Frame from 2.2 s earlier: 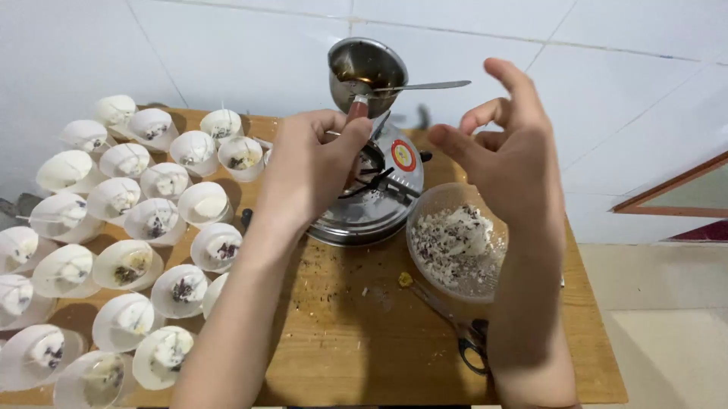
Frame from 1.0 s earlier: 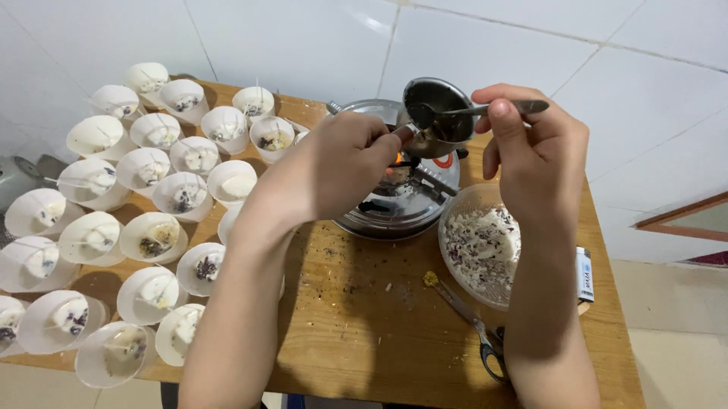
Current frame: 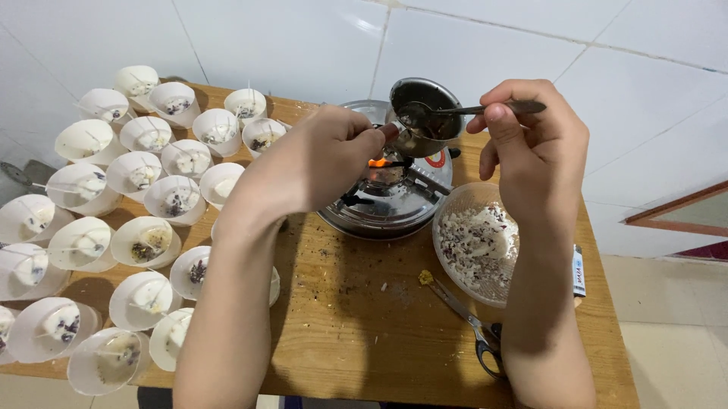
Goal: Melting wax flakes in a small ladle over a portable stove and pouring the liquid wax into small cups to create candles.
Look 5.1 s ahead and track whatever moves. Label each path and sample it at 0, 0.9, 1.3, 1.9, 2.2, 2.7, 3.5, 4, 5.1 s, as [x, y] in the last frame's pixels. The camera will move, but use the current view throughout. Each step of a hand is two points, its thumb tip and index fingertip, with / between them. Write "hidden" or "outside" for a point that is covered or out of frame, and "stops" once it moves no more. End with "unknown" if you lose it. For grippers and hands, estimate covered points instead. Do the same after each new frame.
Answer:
small steel ladle pot with wooden handle: [422, 118] [421, 113] [425, 115] [426, 112] [429, 110] [439, 109] [449, 106] stops
metal spoon: [464, 111] [488, 121] [470, 111] [491, 99] [483, 101] [487, 102] [534, 87] [501, 119] [521, 98]
left hand: [379, 130]/[341, 155] [378, 128]/[341, 157] [384, 129]/[363, 176] [381, 128]/[348, 160] [393, 124]/[351, 163] [386, 135]/[351, 161] stops
right hand: [490, 103]/[485, 107] [523, 101]/[504, 115] [513, 94]/[493, 104] [533, 91]/[521, 96] [526, 94]/[507, 97] [538, 92]/[523, 97] [586, 86]/[562, 88] [538, 101]/[521, 111] [572, 91]/[544, 94]

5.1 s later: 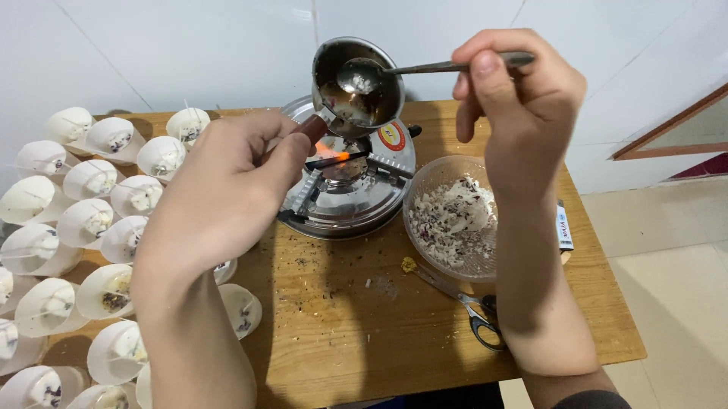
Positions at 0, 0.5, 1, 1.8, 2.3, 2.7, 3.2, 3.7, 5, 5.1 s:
metal spoon: [435, 68] [427, 76] [425, 88] [404, 80] [431, 63] [417, 91] [428, 87] [419, 88] [437, 80] [446, 78]
left hand: [302, 138]/[265, 182] [305, 138]/[265, 181] [300, 140]/[273, 182] [297, 139]/[257, 179] [297, 138]/[260, 178] [303, 137]/[254, 181] [302, 139]/[256, 183] [302, 143]/[272, 187] [308, 151]/[269, 189] [308, 152]/[271, 193]
right hand: [484, 50]/[458, 60] [464, 60]/[447, 72] [462, 66]/[446, 83] [457, 65]/[444, 68] [484, 49]/[460, 60] [457, 73]/[431, 91] [465, 67]/[442, 91] [455, 71]/[436, 99] [482, 62]/[458, 87] [501, 61]/[472, 91]

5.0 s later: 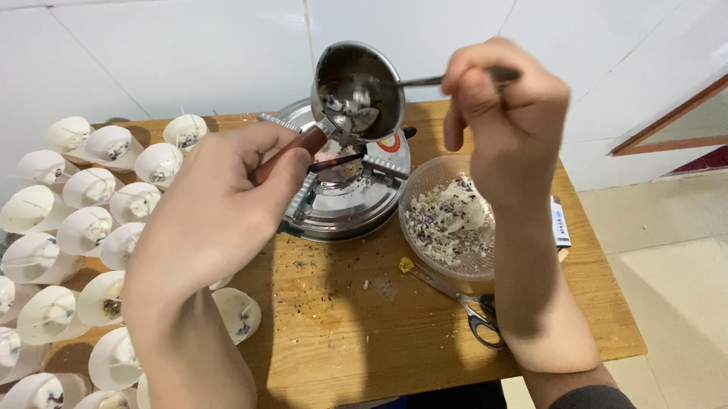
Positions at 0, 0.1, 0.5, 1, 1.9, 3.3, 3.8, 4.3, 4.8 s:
small steel ladle pot with wooden handle: [356, 93] [356, 94] [346, 97] [342, 91] [340, 76] [348, 87] stops
metal spoon: [423, 82] [431, 80] [415, 97] [395, 80] [390, 91] [415, 77] [399, 76] [409, 69] [406, 77]
left hand: [298, 155]/[259, 194] [298, 156]/[262, 198] [298, 155]/[265, 197] [292, 152]/[267, 196] [298, 140]/[300, 183] [298, 148]/[272, 194] [295, 141]/[304, 180] [292, 142]/[303, 182] [293, 142]/[296, 185]
right hand: [466, 63]/[445, 88] [483, 62]/[458, 92] [452, 71]/[442, 102] [449, 64]/[442, 71] [431, 71]/[425, 83] [453, 61]/[432, 90] [458, 53]/[443, 69] [464, 61]/[436, 75] [456, 70]/[428, 84]

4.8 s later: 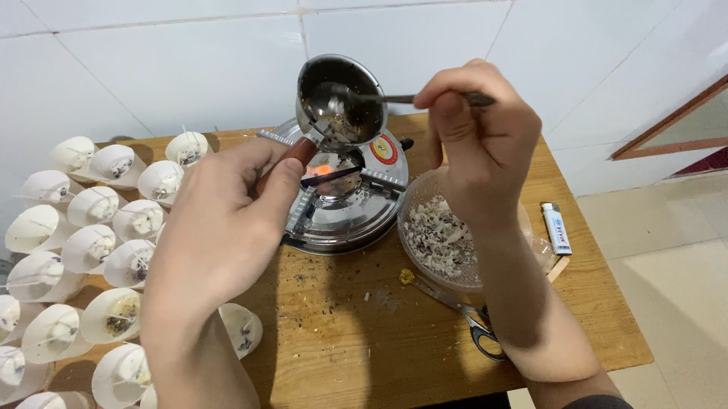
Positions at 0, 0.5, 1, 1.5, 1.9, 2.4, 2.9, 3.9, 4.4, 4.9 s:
metal spoon: [398, 99] [389, 109] [407, 102] [383, 103] [400, 78] [411, 85] [404, 100] [403, 81] [404, 98] [401, 112]
left hand: [291, 162]/[295, 204] [298, 170]/[296, 211] [293, 164]/[309, 193] [292, 156]/[278, 207] [287, 158]/[288, 203] [289, 161]/[292, 200] [292, 166]/[298, 206] [287, 165]/[297, 198] [291, 163]/[290, 205] [291, 165]/[294, 204]
right hand: [446, 92]/[420, 104] [427, 99]/[406, 110] [448, 80]/[428, 99] [430, 82]/[416, 89] [456, 65]/[434, 72] [465, 64]/[444, 81] [440, 85]/[422, 111] [454, 69]/[430, 82] [449, 81]/[424, 100] [435, 87]/[424, 120]

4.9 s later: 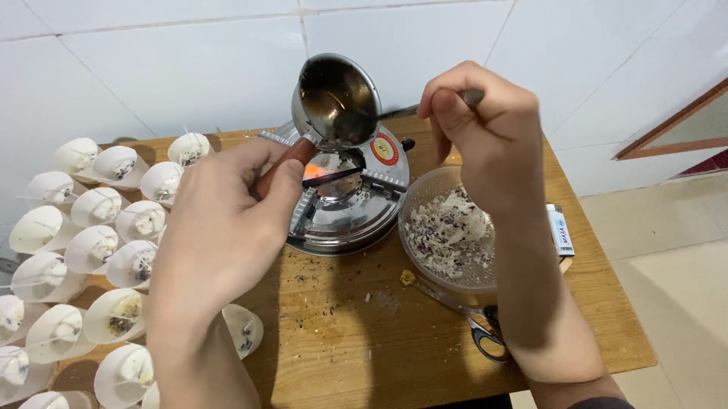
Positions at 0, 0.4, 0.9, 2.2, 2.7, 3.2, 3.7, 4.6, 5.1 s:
metal spoon: [402, 112] [378, 106] [388, 91] [390, 82] [377, 100] [378, 112] [396, 82] [393, 93] [394, 107]
left hand: [291, 165]/[295, 205] [288, 163]/[289, 201] [285, 163]/[275, 207] [285, 152]/[280, 199] [280, 158]/[279, 200] [283, 160]/[279, 201] [281, 159]/[281, 199] [282, 158]/[286, 198] [289, 166]/[292, 201]
right hand: [436, 86]/[425, 120] [422, 92]/[411, 97] [432, 79]/[409, 92] [444, 70]/[427, 87] [412, 91]/[394, 109] [421, 85]/[409, 112] [448, 69]/[428, 89] [447, 84]/[418, 99] [433, 81]/[416, 106]

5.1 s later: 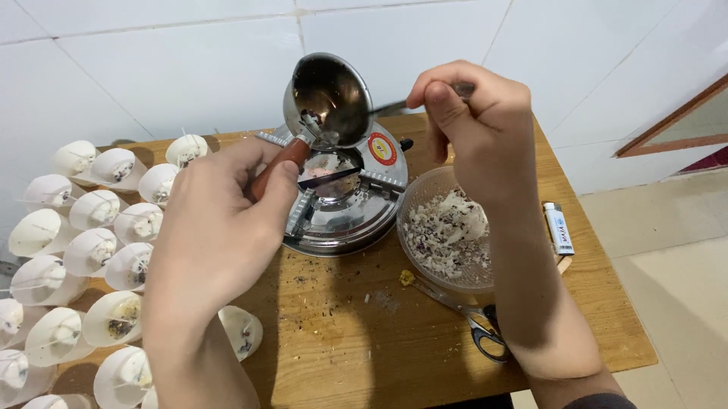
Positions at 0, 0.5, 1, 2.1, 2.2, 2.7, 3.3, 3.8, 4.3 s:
small steel ladle pot with wooden handle: [326, 102] [331, 101] [330, 99] [328, 98] [329, 98] [317, 101] [310, 112] [312, 112] [306, 126]
metal spoon: [392, 107] [395, 83] [400, 69] [389, 104] [389, 110] [385, 112] [376, 85] [393, 89] [394, 101]
left hand: [287, 167]/[290, 202] [288, 163]/[275, 208] [286, 163]/[289, 198] [285, 163]/[288, 198] [285, 165]/[286, 198] [276, 164]/[265, 209] [266, 165]/[229, 212] [254, 168]/[258, 204] [250, 185]/[230, 228]
right hand: [431, 80]/[414, 106] [449, 64]/[434, 74] [458, 61]/[431, 77] [427, 86]/[405, 110] [424, 88]/[408, 117] [422, 90]/[409, 121] [437, 70]/[418, 76] [454, 84]/[428, 89] [447, 76]/[427, 97]

